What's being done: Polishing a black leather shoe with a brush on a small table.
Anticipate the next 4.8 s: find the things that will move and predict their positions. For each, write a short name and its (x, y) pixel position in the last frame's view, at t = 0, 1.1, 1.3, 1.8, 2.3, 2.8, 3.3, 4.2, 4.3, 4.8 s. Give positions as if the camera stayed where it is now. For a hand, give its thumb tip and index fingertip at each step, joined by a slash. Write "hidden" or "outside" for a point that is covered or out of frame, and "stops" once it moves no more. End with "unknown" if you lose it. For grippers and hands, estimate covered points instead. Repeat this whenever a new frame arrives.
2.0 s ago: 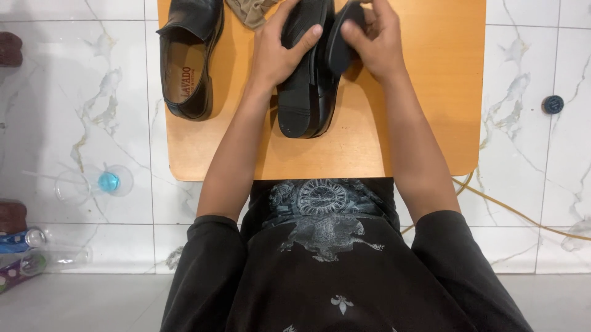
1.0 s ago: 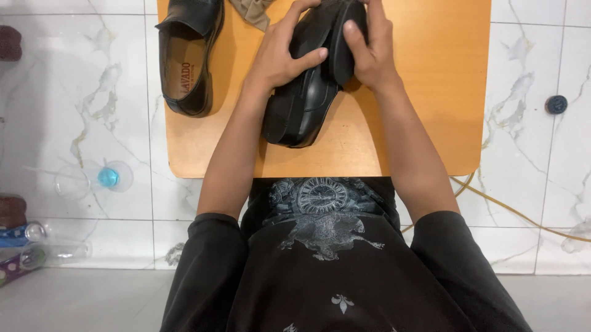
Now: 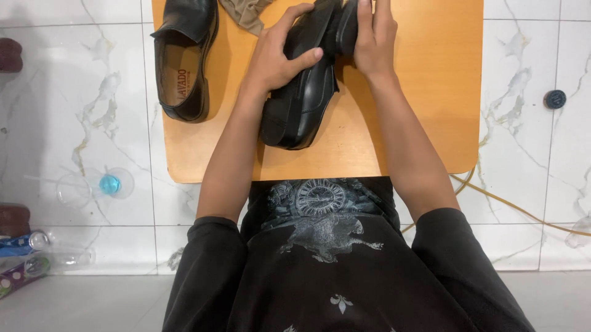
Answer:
black leather shoe: (305, 74) (293, 61) (294, 61) (293, 56) (295, 57) (293, 59) stops
black shoe brush: (345, 26) (325, 70) (328, 49) (325, 52) (329, 54) (318, 73) (327, 79) (339, 58) (337, 58) (325, 75)
left hand: (321, 56)/(311, 7) (302, 23)/outside (303, 26)/outside (312, 21)/outside (310, 18)/(293, 1) (313, 24)/(299, 6) (314, 33)/outside stops
right hand: (365, 4)/outside (314, 57)/(318, 36) (324, 27)/(331, 18) (322, 29)/(334, 24) (330, 29)/(337, 29) (309, 57)/(314, 36) (325, 60)/(334, 51) (344, 33)/(355, 36) (345, 31)/(355, 39) (331, 49)/(343, 51)

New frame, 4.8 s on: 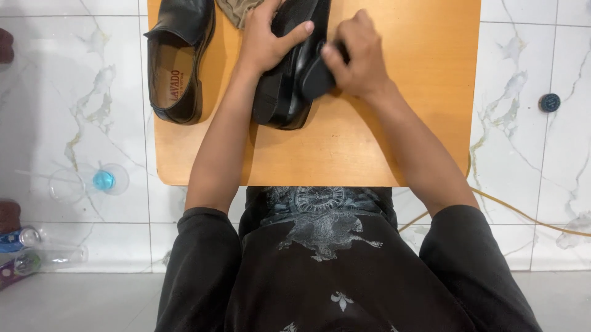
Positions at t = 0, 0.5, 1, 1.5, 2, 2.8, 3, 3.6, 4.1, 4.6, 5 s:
black leather shoe: (292, 61) (298, 57) (294, 54) (289, 52) (287, 48) (289, 54) (291, 54) (296, 52) (288, 51) (282, 41) (289, 40)
black shoe brush: (320, 73) (340, 39) (333, 29) (332, 43) (325, 30) (328, 39) (325, 23) (334, 20) (328, 43) (325, 50) (328, 39)
left hand: (310, 27)/outside (297, 26)/outside (291, 18)/outside (280, 11)/outside (266, 9)/outside (272, 7)/outside (272, 10)/outside (274, 3)/outside (269, 7)/outside (251, 7)/outside (264, 3)/outside
right hand: (327, 47)/(338, 50) (356, 13)/(340, 29) (344, 36)/(340, 32) (343, 54)/(330, 22) (329, 38)/(329, 13) (332, 53)/(327, 13) (329, 35)/outside (331, 32)/(340, 1) (325, 54)/(334, 38) (330, 43)/(329, 38) (333, 39)/(330, 27)

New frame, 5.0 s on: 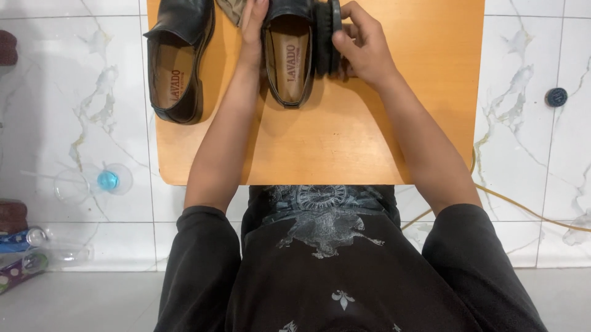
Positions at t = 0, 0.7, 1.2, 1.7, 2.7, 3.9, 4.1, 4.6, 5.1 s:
black leather shoe: (289, 39) (292, 37) (290, 41) (290, 41) (291, 41) (304, 30) (299, 33) (285, 33) (285, 34)
black shoe brush: (328, 37) (326, 22) (324, 29) (329, 27) (328, 25) (346, 14) (338, 19) (318, 48) (320, 35)
right hand: (333, 37)/(330, 25) (326, 49)/outside (325, 55)/(328, 1) (327, 60)/(330, 1) (331, 48)/outside (359, 16)/outside (347, 36)/outside (314, 73)/(325, 15) (317, 61)/(340, 30)

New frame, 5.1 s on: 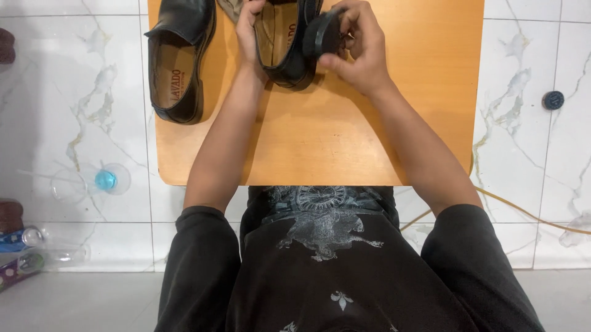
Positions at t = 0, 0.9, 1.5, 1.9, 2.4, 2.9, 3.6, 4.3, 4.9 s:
black leather shoe: (286, 33) (315, 41) (313, 40) (309, 41) (321, 57) (315, 57) (312, 55) (315, 50) (311, 52)
black shoe brush: (322, 35) (336, 38) (323, 47) (321, 49) (330, 36) (329, 31) (329, 24) (334, 26) (338, 26)
left hand: (259, 4)/outside (295, 13)/outside (304, 19)/outside (300, 22)/outside (301, 37)/(318, 2) (305, 25)/outside (299, 24)/outside (296, 23)/(303, 2) (297, 24)/(303, 11)
right hand: (318, 61)/(342, 31) (330, 46)/(344, 15) (318, 55)/(313, 25) (315, 56)/(309, 29) (340, 28)/(315, 13) unknown

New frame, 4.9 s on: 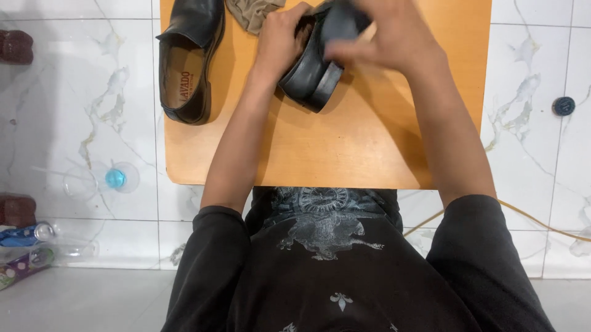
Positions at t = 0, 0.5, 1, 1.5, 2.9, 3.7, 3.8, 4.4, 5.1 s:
black leather shoe: (318, 52) (314, 55) (323, 42) (325, 36) (338, 51) (326, 65) (324, 65) (317, 65) (316, 71)
black shoe brush: (344, 26) (337, 49) (310, 81) (306, 67) (379, 34) (407, 25) (400, 27) (363, 40) (355, 43)
left hand: (304, 25)/(309, 12) (305, 25)/(313, 5) (301, 32)/(312, 4) (308, 30)/(314, 4) (341, 41)/(360, 23) (307, 23)/outside (311, 33)/(316, 7) (304, 41)/outside (314, 27)/outside
right hand: (333, 50)/(341, 5) (331, 80)/(324, 32) (304, 107)/(292, 61) (287, 90)/(288, 56) (369, 43)/(380, 12) outside/(401, 2) (435, 1)/(403, 13) (384, 17)/(357, 28) (367, 32)/(344, 29)

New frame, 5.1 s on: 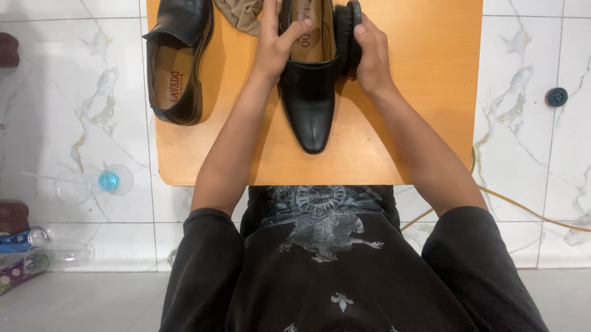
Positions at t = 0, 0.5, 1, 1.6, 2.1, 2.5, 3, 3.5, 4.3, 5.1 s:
black leather shoe: (308, 68) (306, 73) (298, 77) (296, 81) (298, 79) (298, 82) (300, 91) stops
black shoe brush: (347, 39) (346, 41) (341, 54) (333, 72) (353, 30) (357, 34) (363, 26) (358, 26) (362, 25) (365, 27)
left hand: (306, 23)/outside (308, 24)/outside (311, 33)/outside (311, 36)/outside (311, 38)/outside (313, 44)/outside (315, 59)/(332, 12) (313, 62)/(328, 12) (302, 63)/(334, 17) (302, 60)/(335, 13)
right hand: (359, 28)/(337, 25) (353, 31)/(351, 46) (349, 40)/(349, 67) (342, 55)/(346, 79) (360, 19)/(356, 51) (370, 15)/(362, 35) (372, 13)/(365, 3) (370, 12)/(363, 16) (373, 17)/(363, 10) (381, 17)/(367, 16)

